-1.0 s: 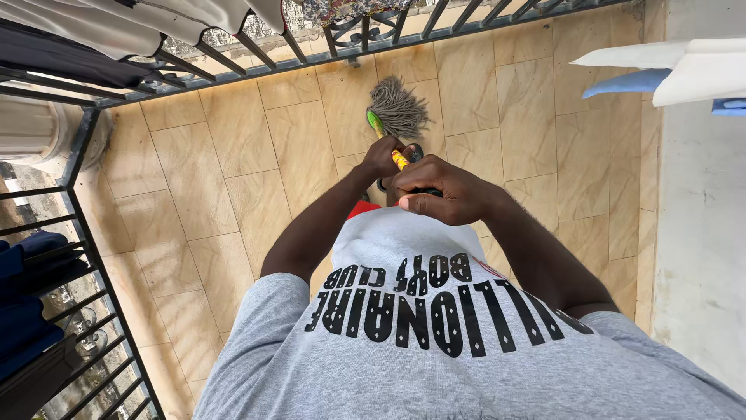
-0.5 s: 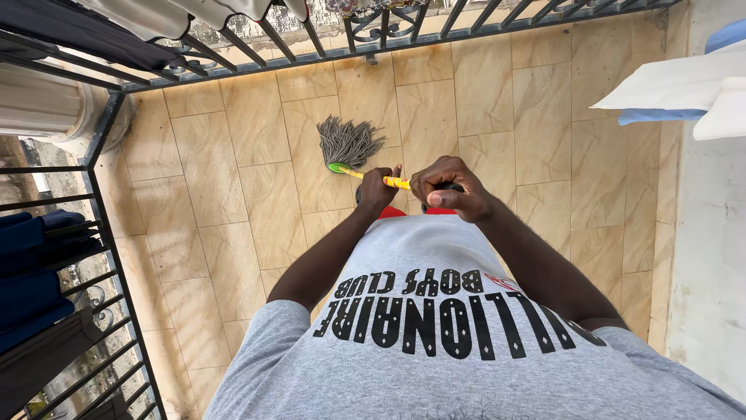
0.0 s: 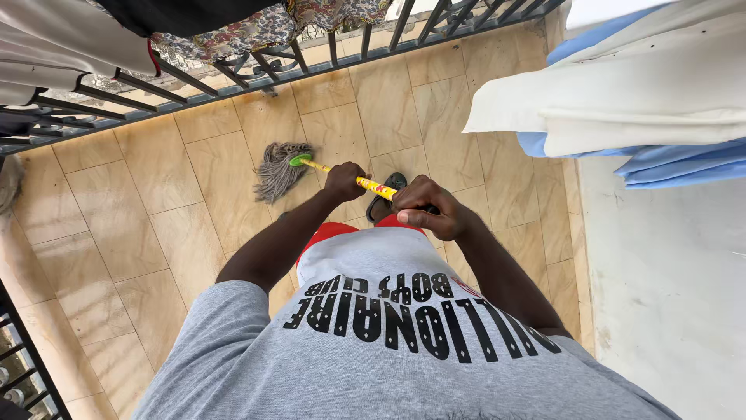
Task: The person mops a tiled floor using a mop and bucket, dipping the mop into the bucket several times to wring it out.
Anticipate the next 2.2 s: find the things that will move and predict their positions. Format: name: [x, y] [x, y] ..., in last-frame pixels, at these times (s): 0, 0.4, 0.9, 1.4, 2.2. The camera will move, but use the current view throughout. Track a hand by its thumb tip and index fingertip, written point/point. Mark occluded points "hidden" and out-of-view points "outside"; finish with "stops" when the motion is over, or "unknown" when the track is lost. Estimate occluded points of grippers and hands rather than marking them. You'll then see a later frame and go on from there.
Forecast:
string mop with yellow handle: [332, 171] [447, 97] [460, 155] [356, 251] [472, 266]
left hand: [370, 187]/[362, 189] [454, 133]/[440, 135] [470, 172]/[458, 167] [386, 223]/[376, 229] [480, 246]/[470, 252]
right hand: [404, 219]/[429, 216] [468, 201]/[492, 199] [483, 202]/[503, 204] [424, 330]/[436, 315] [584, 371]/[595, 370]

